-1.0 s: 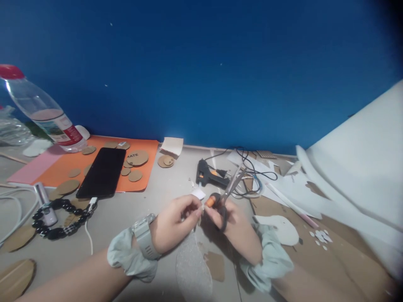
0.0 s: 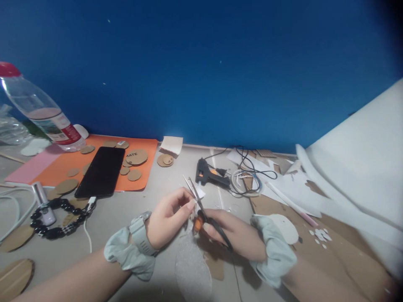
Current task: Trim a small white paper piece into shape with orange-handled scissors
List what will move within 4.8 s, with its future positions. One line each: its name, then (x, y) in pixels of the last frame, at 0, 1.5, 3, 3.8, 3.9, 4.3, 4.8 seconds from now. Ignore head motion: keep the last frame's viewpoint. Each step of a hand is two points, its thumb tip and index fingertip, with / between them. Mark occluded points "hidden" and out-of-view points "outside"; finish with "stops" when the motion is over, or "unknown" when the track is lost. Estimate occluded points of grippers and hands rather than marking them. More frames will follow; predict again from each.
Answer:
right hand: (200, 222)/(203, 232) (200, 223)/(202, 231) (196, 222)/(198, 224) (198, 222)/(196, 224) (198, 222)/(196, 224) (198, 220)/(196, 223) (205, 221)/(204, 234)

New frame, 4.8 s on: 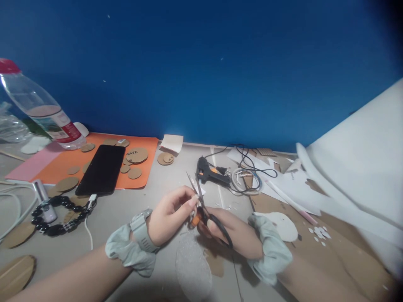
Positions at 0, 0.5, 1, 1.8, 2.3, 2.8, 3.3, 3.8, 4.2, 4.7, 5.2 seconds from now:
orange and black scissors: (203, 209) (203, 209) (202, 209) (218, 197) (225, 194) (223, 195) (222, 195) (201, 208) stops
left hand: (197, 197)/(196, 207) (196, 197)/(195, 207) (197, 197)/(194, 209) (197, 199)/(197, 208) (203, 209)/(204, 217) (201, 205)/(202, 214) (199, 203)/(200, 211) (193, 196)/(195, 203) stops
right hand: (206, 220)/(204, 232) (204, 219)/(201, 231) (201, 218)/(198, 229) (201, 205)/(203, 211) (205, 200)/(208, 205) (202, 205)/(207, 209) (206, 200)/(208, 211) (198, 221)/(197, 229) (197, 223)/(196, 226) stops

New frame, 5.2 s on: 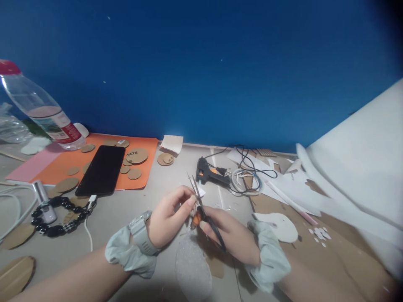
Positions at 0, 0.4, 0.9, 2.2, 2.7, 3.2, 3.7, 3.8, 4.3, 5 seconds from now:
orange and black scissors: (202, 210) (202, 210) (202, 210) (224, 196) (225, 196) (224, 196) (202, 210) (202, 210) (202, 209) (227, 196)
small white paper piece: (196, 198) (197, 198) (196, 198) (203, 205) (203, 204) (203, 204) (195, 198) (196, 198) (196, 197) (203, 203)
left hand: (194, 197)/(195, 205) (195, 197)/(196, 206) (194, 197)/(196, 205) (202, 207)/(203, 213) (201, 208)/(203, 214) (201, 205)/(203, 214) (193, 197)/(196, 203) (193, 197)/(196, 204) (193, 197)/(194, 205) (200, 205)/(201, 212)
right hand: (197, 222)/(196, 226) (197, 221)/(196, 227) (198, 220)/(197, 228) (203, 206)/(207, 207) (205, 205)/(208, 207) (206, 202)/(208, 208) (197, 222)/(198, 226) (197, 222)/(199, 227) (197, 220)/(202, 229) (204, 203)/(207, 206)

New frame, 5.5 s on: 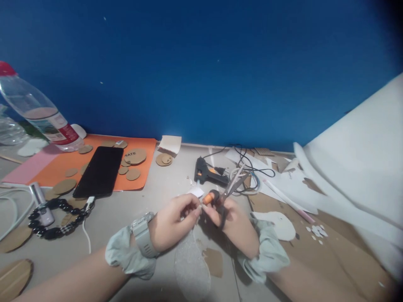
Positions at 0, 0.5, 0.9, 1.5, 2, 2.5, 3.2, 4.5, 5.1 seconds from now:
orange and black scissors: (224, 195) (223, 197) (215, 197) (201, 208) (201, 207) (200, 206) (202, 206) (219, 196) (220, 195)
small white paper piece: (201, 205) (202, 206) (198, 200) (194, 196) (196, 199) (193, 197) (194, 196) (201, 204) (201, 200)
left hand: (199, 209)/(202, 214) (199, 208)/(202, 213) (197, 202)/(199, 208) (191, 196)/(194, 200) (194, 197)/(196, 203) (190, 195)/(194, 201) (191, 194)/(194, 204) (197, 209)/(201, 212) (197, 206)/(200, 210)
right hand: (202, 206)/(204, 206) (201, 208)/(206, 207) (205, 203)/(206, 213) (195, 219)/(200, 224) (195, 217)/(196, 221) (195, 221)/(202, 224) (196, 218)/(195, 221) (202, 206)/(204, 206) (200, 205)/(204, 203)

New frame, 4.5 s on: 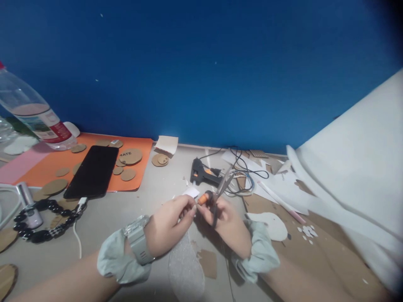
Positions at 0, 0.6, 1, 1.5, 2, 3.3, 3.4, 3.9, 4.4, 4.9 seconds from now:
orange and black scissors: (215, 196) (215, 196) (215, 196) (217, 196) (197, 208) stops
small white paper piece: (196, 205) (196, 201) (196, 202) (195, 203) (190, 197) stops
left hand: (192, 209)/(197, 213) (193, 206)/(195, 211) (192, 208)/(196, 211) (193, 205)/(195, 211) (188, 196)/(191, 202) (188, 196)/(189, 203) stops
right hand: (197, 206)/(199, 206) (195, 205)/(200, 204) (195, 205)/(199, 204) (197, 202)/(201, 207) (196, 218)/(196, 230) (193, 219)/(201, 229) (193, 219)/(201, 229) (193, 220)/(200, 229) (193, 222)/(195, 229) (193, 220)/(197, 229)

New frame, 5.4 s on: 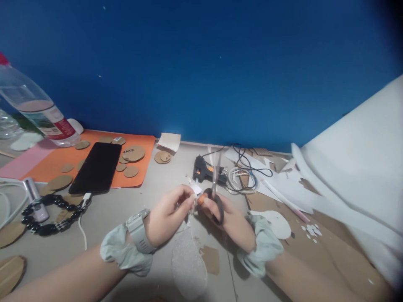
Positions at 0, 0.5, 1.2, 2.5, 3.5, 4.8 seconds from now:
orange and black scissors: (213, 194) (221, 193) (221, 192) (200, 206) (221, 192) (219, 194)
left hand: (193, 196)/(195, 202) (198, 202)/(201, 208) (200, 204)/(202, 209) (192, 193)/(194, 201) (199, 205)/(201, 212) (197, 202)/(200, 209)
right hand: (201, 196)/(203, 207) (199, 200)/(203, 203) (199, 200)/(204, 202) (195, 215)/(195, 221) (201, 200)/(203, 201) (201, 199)/(204, 206)

